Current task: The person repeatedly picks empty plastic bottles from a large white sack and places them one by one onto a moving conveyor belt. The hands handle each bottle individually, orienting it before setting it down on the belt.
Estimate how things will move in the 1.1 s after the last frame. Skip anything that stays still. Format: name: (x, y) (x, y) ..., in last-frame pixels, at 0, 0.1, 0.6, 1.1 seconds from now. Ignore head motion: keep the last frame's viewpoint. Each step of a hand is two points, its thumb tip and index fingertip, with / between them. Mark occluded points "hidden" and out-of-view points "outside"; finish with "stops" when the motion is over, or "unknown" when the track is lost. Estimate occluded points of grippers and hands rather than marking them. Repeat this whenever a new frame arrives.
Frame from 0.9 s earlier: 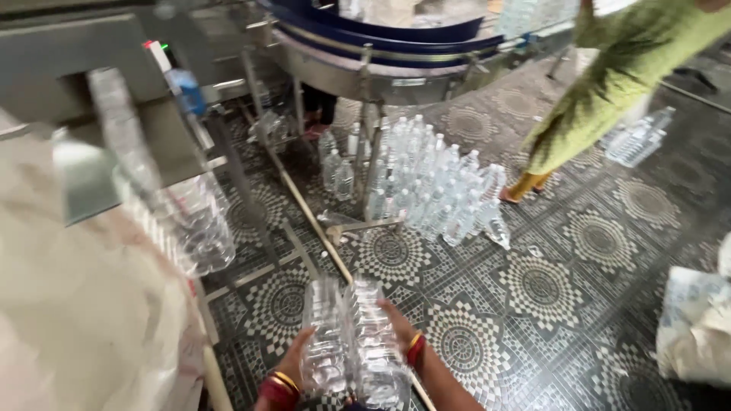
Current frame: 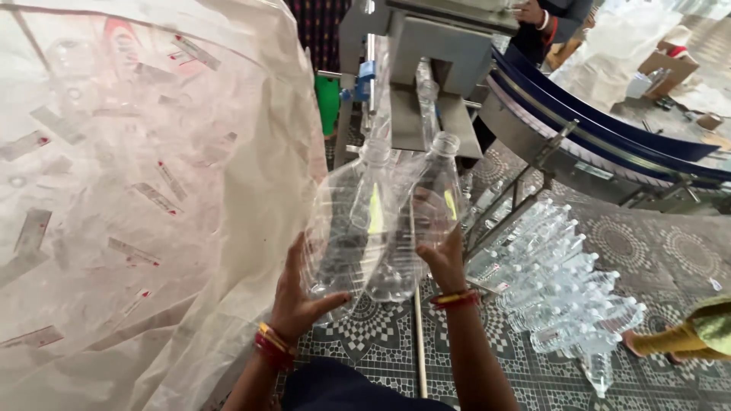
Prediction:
clear empty plastic bottle: (349, 228) (353, 225) (386, 210) (389, 205)
left hand: (349, 300)/(305, 230) (349, 296)/(305, 228) (387, 293)/(356, 215) (402, 288)/(366, 214)
right hand: (416, 245)/(437, 204) (408, 230)/(434, 189) (451, 230)/(478, 198) (414, 258)/(444, 221)

